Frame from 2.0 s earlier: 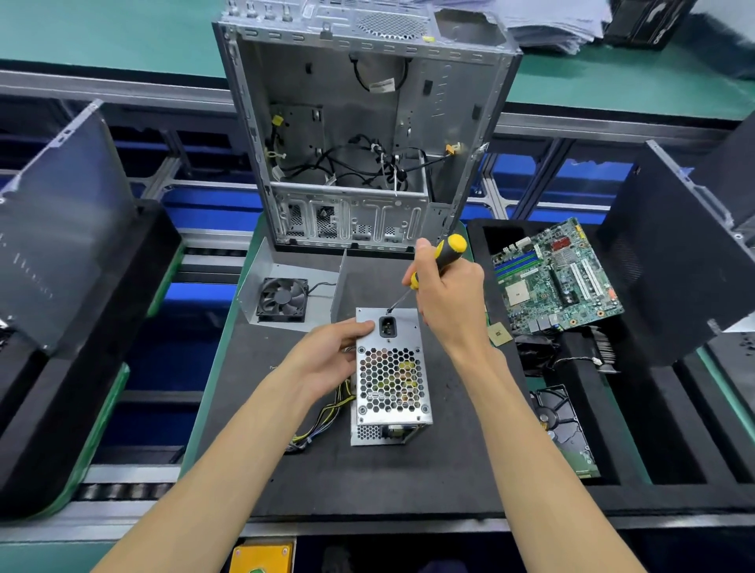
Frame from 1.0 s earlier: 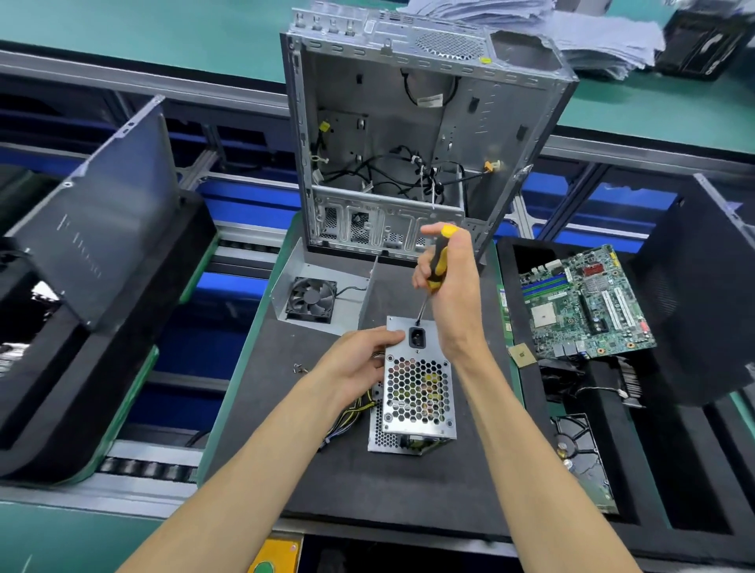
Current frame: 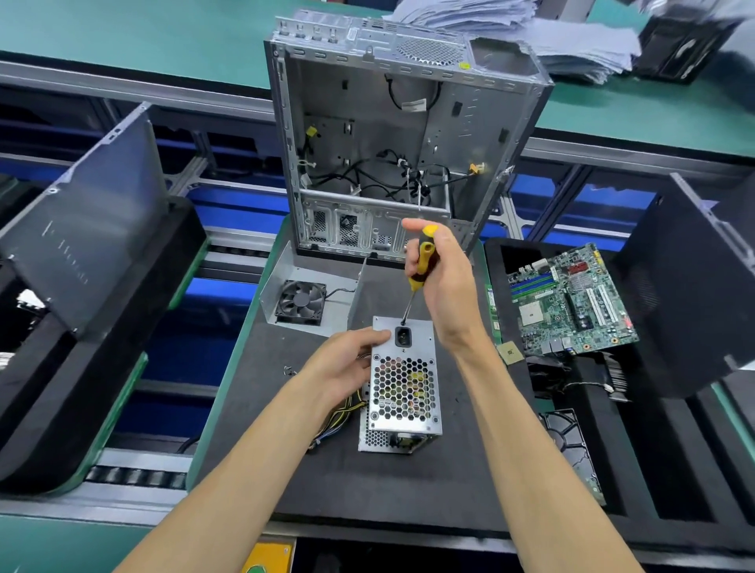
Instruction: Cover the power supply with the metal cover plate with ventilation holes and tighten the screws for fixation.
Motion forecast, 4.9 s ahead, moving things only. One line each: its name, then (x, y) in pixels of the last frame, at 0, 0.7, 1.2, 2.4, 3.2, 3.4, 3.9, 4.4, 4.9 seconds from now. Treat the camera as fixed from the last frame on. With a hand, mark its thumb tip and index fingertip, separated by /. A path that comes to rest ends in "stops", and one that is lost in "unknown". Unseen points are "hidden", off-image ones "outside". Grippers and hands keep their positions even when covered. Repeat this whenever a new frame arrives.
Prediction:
right hand: (431, 230)/(406, 226) (428, 230)/(406, 227) (416, 238)/(429, 234) (457, 238)/(428, 239) (437, 243)/(437, 242) (441, 238)/(421, 229) (420, 240)/(422, 238) (430, 234)/(409, 228) (421, 236)/(401, 238)

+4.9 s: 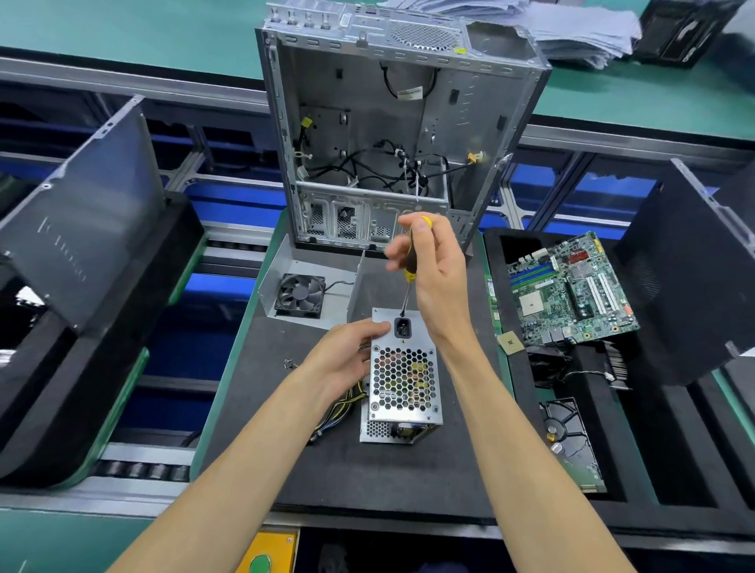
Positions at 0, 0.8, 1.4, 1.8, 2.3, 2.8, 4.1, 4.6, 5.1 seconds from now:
yellow and black screwdriver: (412, 266) (416, 299) (458, 286) (481, 296) (480, 306) (472, 302) (429, 291) (414, 290) (413, 291)
small screw: hidden (293, 367) (390, 308) (420, 308) (422, 315) (413, 309) (405, 342) stops
left hand: (391, 328)/(401, 327) (288, 368)/(291, 365) (385, 313)/(384, 305) (418, 314)/(418, 305) (414, 317)/(419, 310) (406, 302)/(412, 295) (392, 346)/(396, 356) stops
right hand: (419, 225)/(399, 227) (440, 263)/(436, 276) (498, 253)/(489, 265) (529, 265)/(520, 279) (528, 277)/(518, 290) (518, 274)/(508, 287) (450, 249)/(407, 254) (419, 254)/(409, 255) (414, 256)/(401, 243)

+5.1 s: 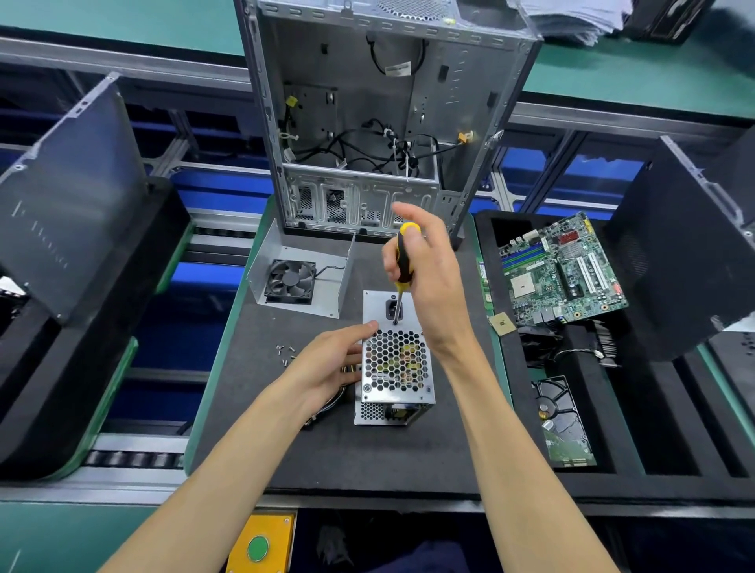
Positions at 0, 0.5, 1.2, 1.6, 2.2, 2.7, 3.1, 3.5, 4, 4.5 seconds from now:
yellow and black screwdriver: (403, 269) (405, 277) (407, 281) (406, 277) (401, 274) (423, 278) (410, 277) (418, 303) (437, 309) (502, 362)
power supply with vented metal casing: (395, 359) (396, 359) (395, 360) (396, 361) (395, 360) (396, 360) (395, 360) (393, 361) (409, 360) (433, 378)
left hand: (383, 328)/(388, 340) (381, 328)/(385, 339) (382, 327)/(386, 338) (381, 327)/(385, 338) (382, 328)/(386, 339) (381, 327)/(385, 340) (380, 324)/(388, 338) (347, 369)/(323, 366) (333, 380)/(333, 378) (370, 317)/(371, 330)
right hand: (403, 233)/(390, 221) (395, 238)/(404, 235) (395, 243)/(413, 240) (390, 248)/(407, 231) (399, 239)/(402, 235) (417, 234)/(410, 234) (397, 244)/(402, 246) (361, 323)/(418, 309) (382, 329)/(440, 313) (470, 342)/(493, 352)

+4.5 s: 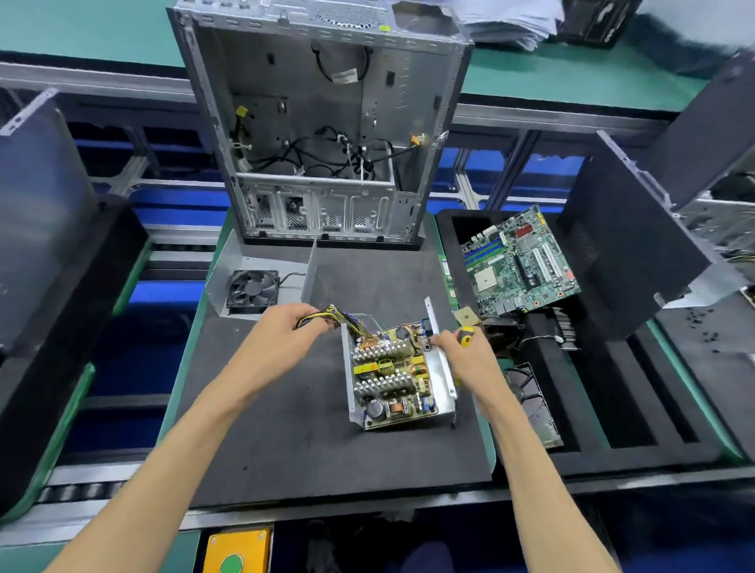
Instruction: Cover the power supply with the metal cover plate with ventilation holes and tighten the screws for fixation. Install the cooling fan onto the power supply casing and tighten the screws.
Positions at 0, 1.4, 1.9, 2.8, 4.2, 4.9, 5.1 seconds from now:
yellow and black screwdriver: (462, 353) (449, 375) (424, 317) (347, 304) (437, 374) (469, 395) (471, 398)
power supply with vented metal casing: (396, 375) (382, 373) (379, 374) (379, 374) (379, 374) (381, 366) (383, 366)
small black cooling fan: (252, 291) (252, 291) (255, 288) (284, 244) (380, 295) (413, 369) (420, 373)
left hand: (330, 319)/(331, 332) (313, 403)/(306, 384) (256, 315)/(258, 290) (274, 262)/(271, 247) (401, 341)/(377, 267) (424, 413)/(416, 346) (434, 409)/(422, 347)
right hand: (430, 336)/(455, 344) (420, 342)/(439, 358) (390, 286)/(400, 304) (306, 259)/(308, 263) (398, 315)/(400, 334) (436, 352)/(433, 376) (433, 345)/(450, 378)

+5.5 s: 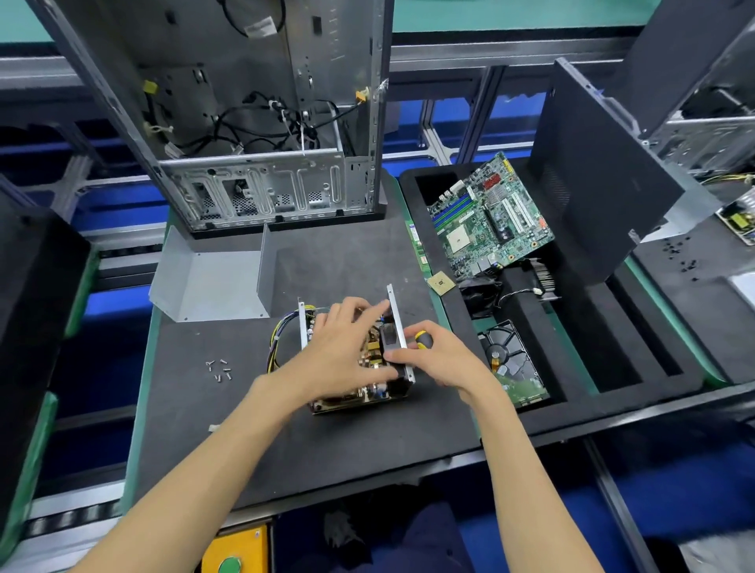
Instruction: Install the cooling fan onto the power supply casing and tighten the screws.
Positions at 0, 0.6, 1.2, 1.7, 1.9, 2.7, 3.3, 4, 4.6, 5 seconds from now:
yellow and black screwdriver: (426, 344) (426, 325) (414, 319) stops
left hand: (398, 365)/(386, 304) (345, 304)/(360, 290) (365, 302)/(374, 303) (364, 304)/(373, 307) (367, 307)/(373, 310) (359, 301)/(372, 309) (359, 305)/(364, 308) (362, 310)/(367, 311) stops
right hand: (384, 351)/(400, 335) (383, 331)/(401, 315) (382, 342)/(398, 321) stops

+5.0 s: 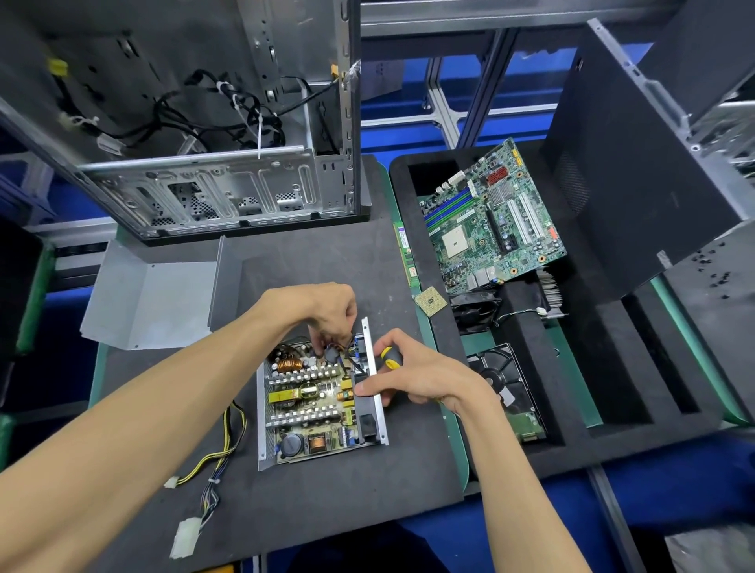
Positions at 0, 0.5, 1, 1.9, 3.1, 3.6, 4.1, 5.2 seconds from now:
yellow and black screwdriver: (393, 359) (393, 360) (395, 363) (421, 430) (427, 452) (418, 384) (375, 379) (202, 359)
power supply with vented metal casing: (321, 397) (321, 396) (322, 398) (321, 401) (307, 404) (350, 401) (306, 403) (273, 421)
small black cooling fan: (365, 408) (365, 405) (366, 406) hidden hidden hidden (311, 396) hidden
left hand: (336, 341)/(337, 338) (338, 341)/(330, 333) (337, 338)/(340, 344) (389, 410)/(355, 385) (401, 410)/(353, 387) (363, 413)/(362, 409) (288, 423)/(308, 425) (140, 419)/(154, 408)
right hand: (353, 392)/(374, 358) (353, 391)/(374, 358) (352, 392)/(372, 359) (393, 368)/(374, 380) (391, 369)/(373, 394) (378, 374)/(389, 382) (322, 373)/(337, 367) (214, 280)/(195, 347)

